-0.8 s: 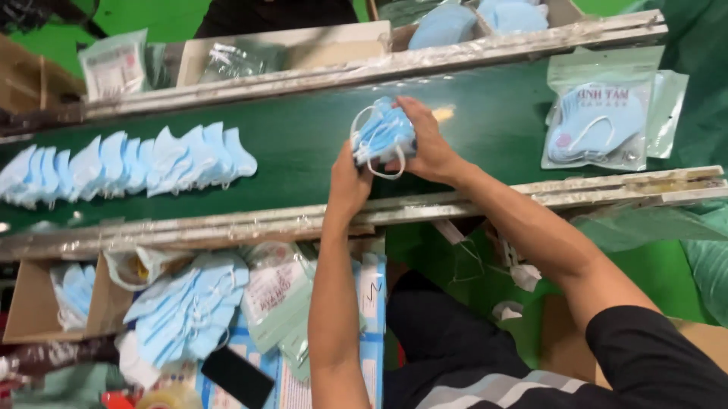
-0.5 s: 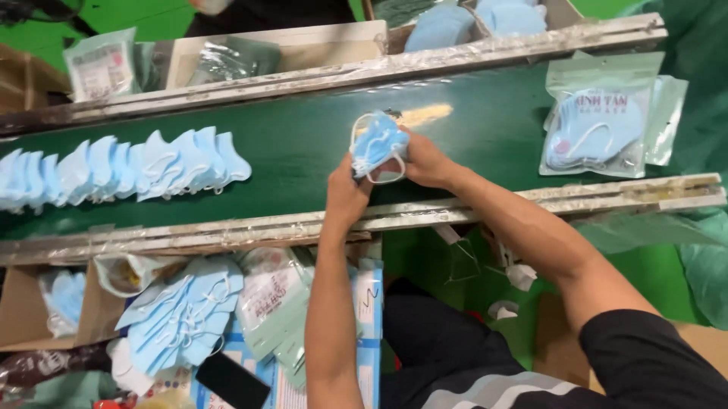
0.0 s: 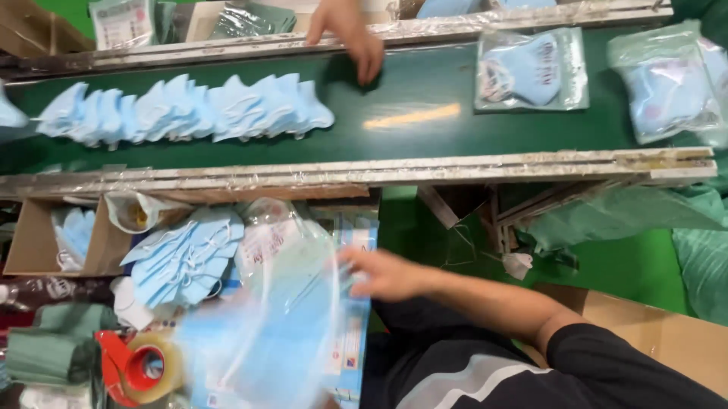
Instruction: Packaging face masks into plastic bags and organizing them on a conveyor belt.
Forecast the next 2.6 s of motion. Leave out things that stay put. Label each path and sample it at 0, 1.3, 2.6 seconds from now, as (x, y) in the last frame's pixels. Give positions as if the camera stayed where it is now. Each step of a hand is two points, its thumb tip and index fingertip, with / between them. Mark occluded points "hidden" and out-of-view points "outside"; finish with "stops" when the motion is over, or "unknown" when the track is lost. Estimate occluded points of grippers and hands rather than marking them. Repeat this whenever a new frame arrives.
stack of blue face masks: (250, 347) (172, 356) (223, 299)
left hand: (275, 268)/(254, 260) (170, 385)/(161, 362) (199, 317)/(171, 295)
right hand: (351, 292)/(327, 260) (318, 266)/(301, 258) (288, 270)/(279, 261)

